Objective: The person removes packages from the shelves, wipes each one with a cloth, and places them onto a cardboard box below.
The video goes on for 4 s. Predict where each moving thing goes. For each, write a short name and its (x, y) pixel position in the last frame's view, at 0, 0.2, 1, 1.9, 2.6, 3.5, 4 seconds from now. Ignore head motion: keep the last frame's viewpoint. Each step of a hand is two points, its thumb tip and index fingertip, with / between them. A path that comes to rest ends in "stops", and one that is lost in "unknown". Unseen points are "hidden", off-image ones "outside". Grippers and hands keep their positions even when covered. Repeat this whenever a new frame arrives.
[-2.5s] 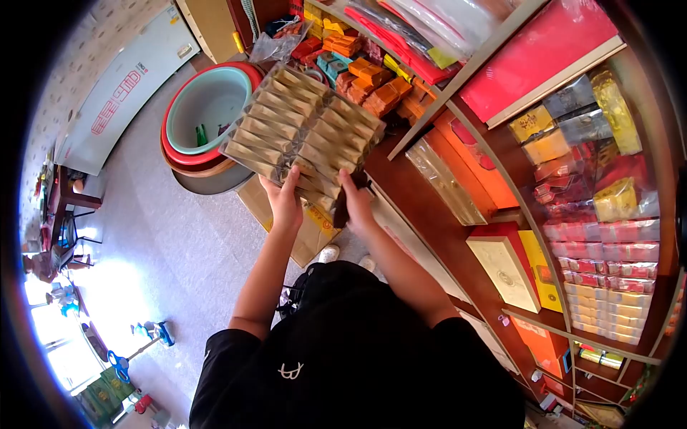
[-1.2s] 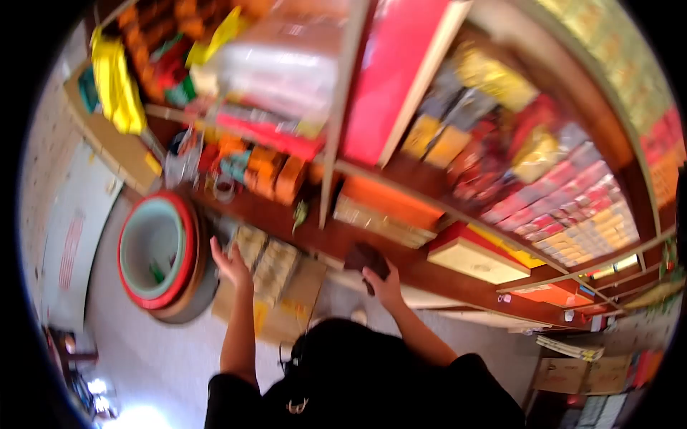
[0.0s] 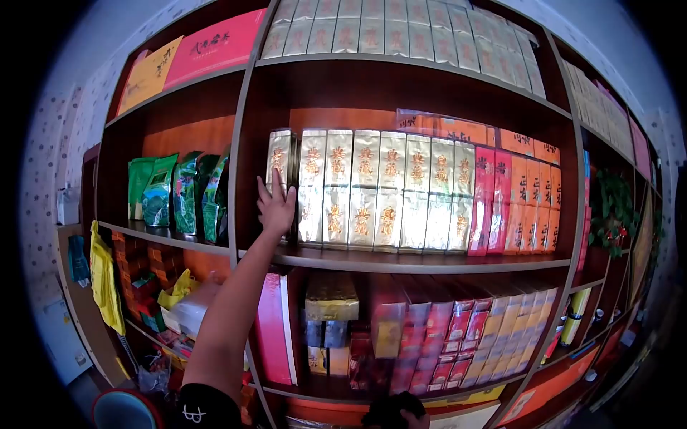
gold foil packet bundle: (281, 180) (279, 181) (209, 204) (275, 404) outside outside (314, 421)
dark brown cloth: (392, 411) (388, 415) (340, 405) (303, 421) (350, 411) outside (357, 425)
left hand: (295, 190)/(274, 169) (291, 197)/(259, 172) (207, 231)/(165, 207) outside/(245, 418) outside outside outside
right hand: (401, 409)/(403, 400) (397, 413)/(399, 404) (355, 407)/(347, 393) outside/(281, 408) (337, 381)/(342, 381) (382, 398)/(377, 387) outside/(330, 418)

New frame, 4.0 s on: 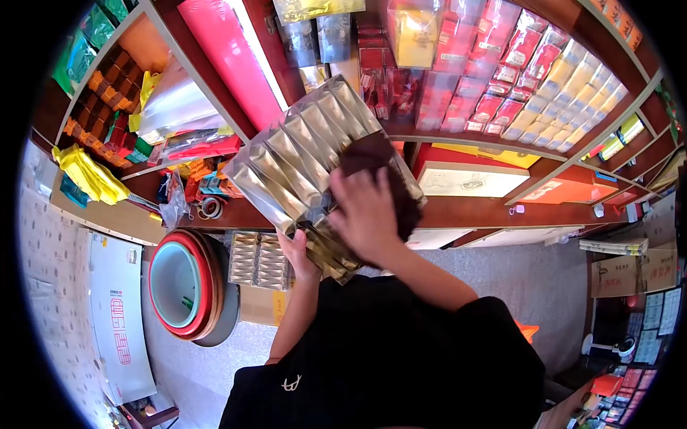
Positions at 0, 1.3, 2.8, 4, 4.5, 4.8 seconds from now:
gold foil packet bundle: (320, 180) (338, 183) (322, 181) (289, 227) (297, 247) (286, 227)
dark brown cloth: (378, 182) (355, 241) (451, 205) (278, 246) (326, 201) (348, 209)
left hand: (293, 232)/(287, 209) (293, 226)/(312, 205) (277, 228)/(286, 204) (266, 279)/(264, 238) (277, 279)/(279, 242) (265, 267)/(267, 235)
right hand: (333, 217)/(337, 173) (346, 301)/(342, 293) (409, 250)/(451, 182) (266, 277)/(235, 243) (305, 172)/(322, 143) (336, 217)/(349, 191)

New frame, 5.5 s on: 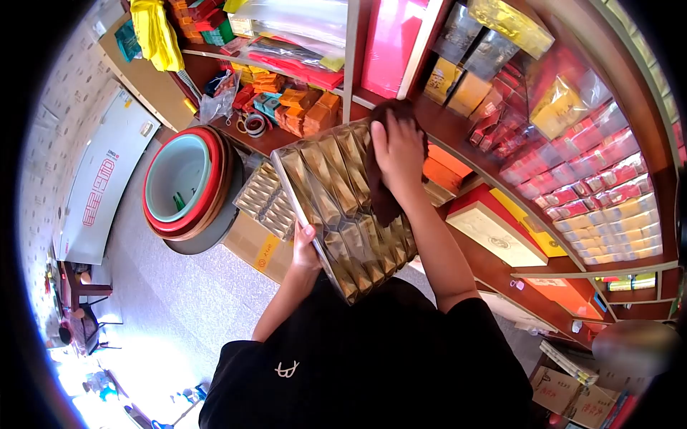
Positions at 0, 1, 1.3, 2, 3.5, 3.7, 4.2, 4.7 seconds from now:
gold foil packet bundle: (346, 209) (271, 245) (246, 224) (256, 183) (312, 268) stops
dark brown cloth: (389, 159) (325, 185) (320, 220) (310, 191) (435, 174) (454, 191) (493, 213) (549, 171)
left hand: (311, 228)/(324, 199) (272, 259)/(276, 224) (235, 238)/(240, 219) (251, 203)/(242, 200) (413, 126)/(424, 149) (468, 151)/(475, 148) (505, 200)/(524, 156) (543, 149)/(564, 124)
right hand: (374, 129)/(384, 122) (310, 148)/(317, 124) (308, 189)/(323, 170) (307, 179)/(318, 173) (481, 180)/(477, 173) (513, 175)/(512, 167) (517, 211)/(517, 173) (554, 185)/(557, 159)

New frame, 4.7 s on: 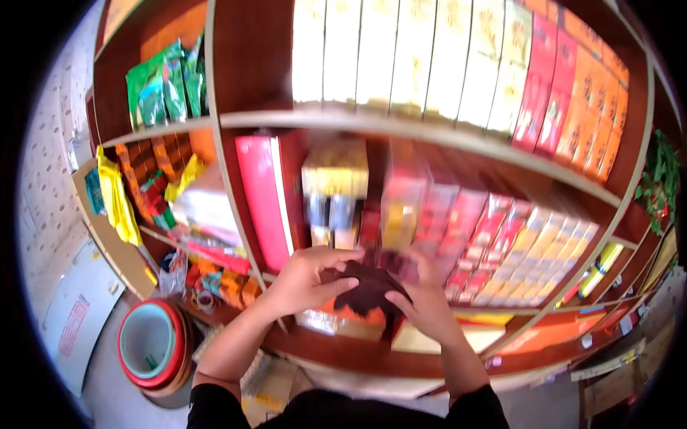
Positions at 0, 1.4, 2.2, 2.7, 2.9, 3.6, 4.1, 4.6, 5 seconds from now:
gold foil packet bundle: (308, 48) (255, 10) (246, 247) (321, 322) (313, 338) (270, 317) (279, 331) (290, 331) (263, 314)
dark brown cloth: (370, 287) (421, 246) (285, 332) (287, 336) (274, 343) (306, 374) (338, 334) (345, 313) (325, 336)
left hand: (349, 277)/(359, 251) (250, 12)/(194, 9) (223, 343)/(235, 304) (301, 383)/(272, 341) (297, 397)/(275, 361) (253, 370)/(244, 345) (245, 371)/(246, 352) (271, 373)/(259, 347) (238, 357)/(251, 341)
right hand: (389, 293)/(386, 272) (461, 243)/(434, 224) (272, 375)/(255, 349) (277, 372)/(269, 339) (269, 361)/(277, 316) (288, 400)/(290, 376) (324, 321)/(330, 301) (304, 336)/(325, 305) (309, 356)/(323, 328)

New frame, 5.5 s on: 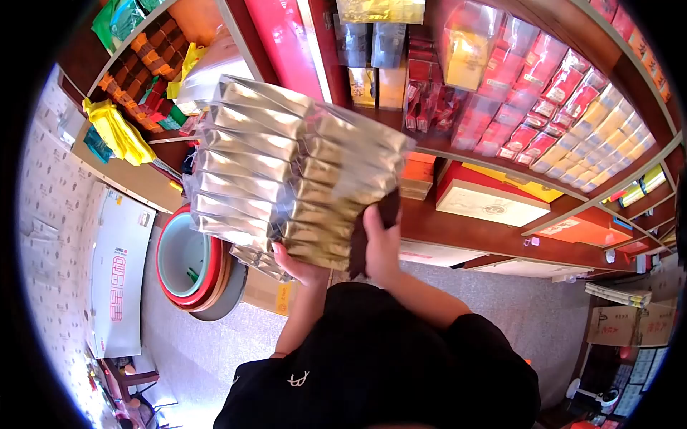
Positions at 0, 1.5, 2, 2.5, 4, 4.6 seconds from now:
gold foil packet bundle: (298, 177) (325, 210) (313, 237) (335, 262) (279, 228) (227, 205)
dark brown cloth: (371, 227) (350, 233) (356, 186) (268, 195) (360, 211) (293, 243)
left hand: (273, 246)/(289, 209) (254, 228)/(286, 208) (296, 287)/(285, 235) (311, 296)/(297, 239) (232, 288)/(237, 248) (235, 252)/(226, 243)
right hand: (370, 206)/(391, 181) (339, 260)/(322, 247) (337, 186)/(353, 146) (284, 250)/(266, 239) (340, 200)/(339, 193) (280, 263)/(286, 227)

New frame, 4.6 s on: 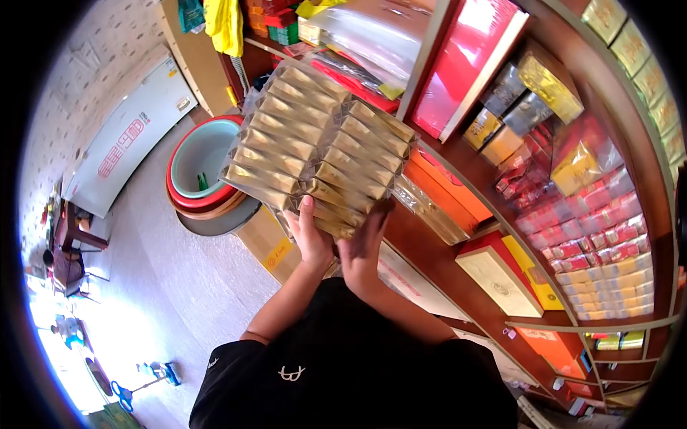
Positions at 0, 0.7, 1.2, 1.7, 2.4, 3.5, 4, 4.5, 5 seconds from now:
gold foil packet bundle: (319, 148) (347, 211) (352, 224) (305, 195) (312, 206) stops
dark brown cloth: (370, 225) (382, 157) (384, 172) (356, 221) (349, 208) (577, 242) (572, 260) (553, 259) (534, 290)
left hand: (306, 198)/(294, 182) (328, 230)/(317, 207) (318, 238)/(315, 218) (265, 207)/(266, 199) (274, 206)/(264, 210) unknown
right hand: (346, 236)/(372, 207) (336, 168)/(346, 134) (370, 167)/(379, 142) (347, 207)/(348, 205) (348, 197)/(354, 190) (598, 250)/(596, 227) (593, 262)/(593, 243) (576, 259)/(575, 241) (516, 328)/(546, 261)

